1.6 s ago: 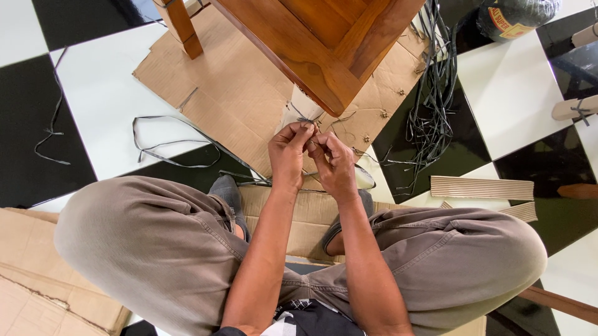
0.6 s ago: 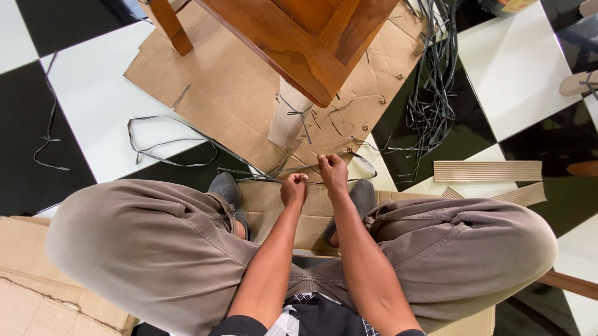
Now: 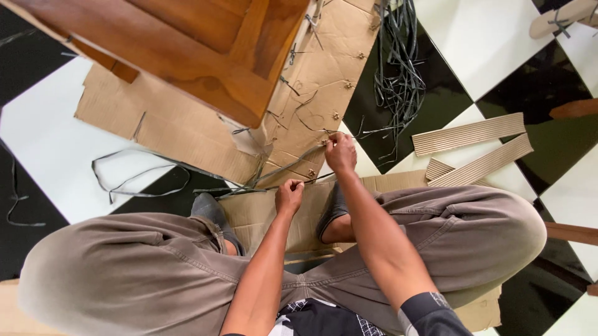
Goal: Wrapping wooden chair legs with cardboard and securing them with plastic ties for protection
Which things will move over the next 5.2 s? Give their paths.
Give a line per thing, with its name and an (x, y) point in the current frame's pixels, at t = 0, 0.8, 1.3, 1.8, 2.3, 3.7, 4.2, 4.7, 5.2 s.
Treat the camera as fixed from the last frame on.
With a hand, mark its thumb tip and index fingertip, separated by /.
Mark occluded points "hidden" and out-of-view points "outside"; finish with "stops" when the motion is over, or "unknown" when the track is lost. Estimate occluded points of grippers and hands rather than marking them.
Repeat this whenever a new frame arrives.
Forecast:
short dark plastic tie: (316, 179) (311, 184) (287, 164) (295, 170) (286, 160) (261, 128) (249, 121) (263, 150) (261, 148)
left hand: (302, 186)/(302, 184) (300, 183)/(301, 184) (280, 152)/(283, 154) (282, 157)/(283, 161) (290, 162)/(290, 162) (236, 104)/(240, 97) (214, 125)/(217, 126) (234, 149)/(236, 148) (246, 140)/(250, 142)
right hand: (330, 143)/(331, 140) (319, 145)/(311, 134) (293, 173)/(293, 172) (308, 156)/(305, 155) (290, 147)/(286, 149) (276, 113)/(278, 120) (277, 120)/(279, 124) (284, 133)/(283, 140) (270, 145)/(271, 149)

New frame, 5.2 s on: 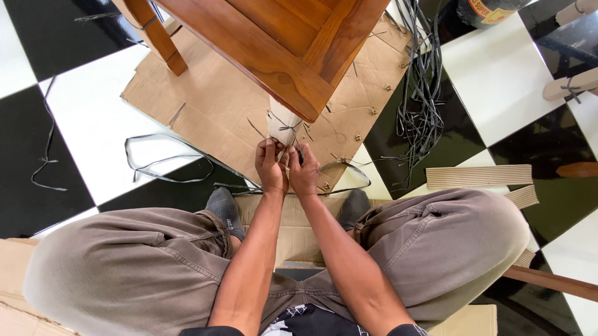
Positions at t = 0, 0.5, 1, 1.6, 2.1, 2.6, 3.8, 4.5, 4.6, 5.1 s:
left hand: (270, 138)/(274, 140) (283, 150)/(280, 154) (285, 153)/(284, 158) (291, 155)/(288, 159) (292, 159)/(290, 160) (288, 156)/(285, 150) (279, 146)/(279, 153) (278, 146)/(278, 149) stops
right hand: (292, 146)/(292, 150) (285, 162)/(284, 156) (284, 174)/(282, 172) (294, 143)/(297, 147) (285, 149)/(288, 150) (288, 146)/(288, 148) (288, 154)/(286, 150) stops

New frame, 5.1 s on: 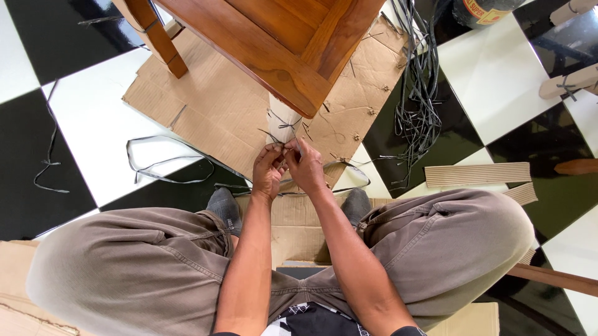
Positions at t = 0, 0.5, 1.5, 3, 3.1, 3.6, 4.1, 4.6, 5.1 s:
left hand: (278, 147)/(276, 148) (288, 154)/(285, 147) (280, 144)/(280, 147) (262, 135)/(264, 137) (263, 134)/(264, 138) (265, 134)/(267, 138) (264, 134)/(265, 139) (260, 135)/(261, 138) (259, 134)/(260, 139)
right hand: (285, 153)/(286, 148) (291, 157)/(286, 150) (299, 151)/(300, 151) (308, 130)/(305, 143) (308, 131)/(304, 142) (305, 132)/(302, 146) (303, 134)/(299, 147) (293, 137)/(292, 147) (290, 146)/(293, 148)

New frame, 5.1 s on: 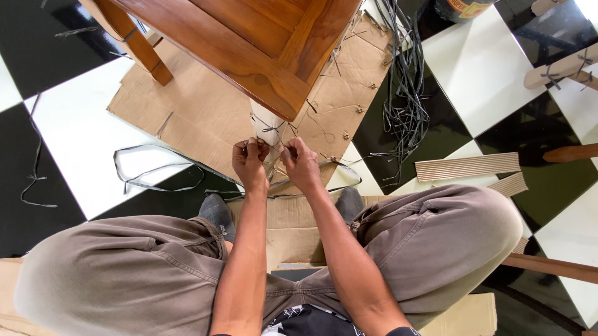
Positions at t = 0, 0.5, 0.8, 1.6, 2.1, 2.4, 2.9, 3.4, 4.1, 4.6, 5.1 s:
left hand: (250, 139)/(252, 143) (250, 139)/(252, 143) (250, 140)/(252, 144) (250, 139)/(252, 144) (255, 141)/(258, 146) (265, 148)/(266, 152) (272, 149)/(273, 156) (278, 147)/(276, 153) (271, 150)/(271, 154) stops

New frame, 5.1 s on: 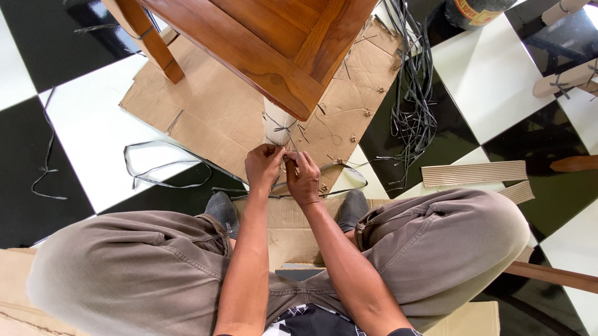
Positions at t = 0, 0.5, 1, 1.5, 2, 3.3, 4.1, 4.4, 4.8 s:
left hand: (282, 150)/(280, 154) (282, 149)/(284, 153) (281, 149)/(282, 154) (277, 152)/(280, 154) (280, 156)/(281, 150) (267, 147)/(269, 147) stops
right hand: (286, 157)/(285, 156) (290, 152)/(295, 153) (288, 154)/(285, 149) (286, 154)/(284, 150) (287, 156)/(285, 152) (295, 152)/(294, 153) (297, 154)/(298, 160) stops

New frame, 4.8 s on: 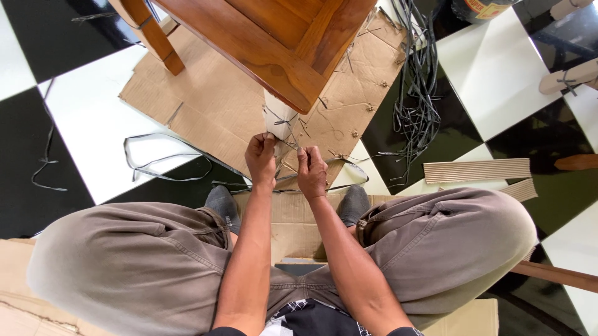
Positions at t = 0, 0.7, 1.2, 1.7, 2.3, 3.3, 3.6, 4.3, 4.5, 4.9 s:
short dark plastic tie: hidden hidden hidden (326, 181) (328, 183) (316, 160) (316, 161) (317, 168) (320, 163) (324, 160)
left hand: (270, 136)/(272, 140) (290, 150)/(288, 150) (292, 162)/(290, 163) (315, 180)/(313, 180) (316, 182)/(315, 181) (307, 149)/(307, 150) (295, 147)/(299, 149) (294, 146)/(298, 149) stops
right hand: (302, 150)/(302, 157) (293, 163)/(297, 169) (318, 167)/(317, 168) (345, 165)/(345, 156) (349, 169)/(345, 154) (325, 158)/(323, 155) (322, 161)/(323, 165) (335, 164)/(338, 169) (344, 158)/(346, 165) (366, 145)/(363, 156)

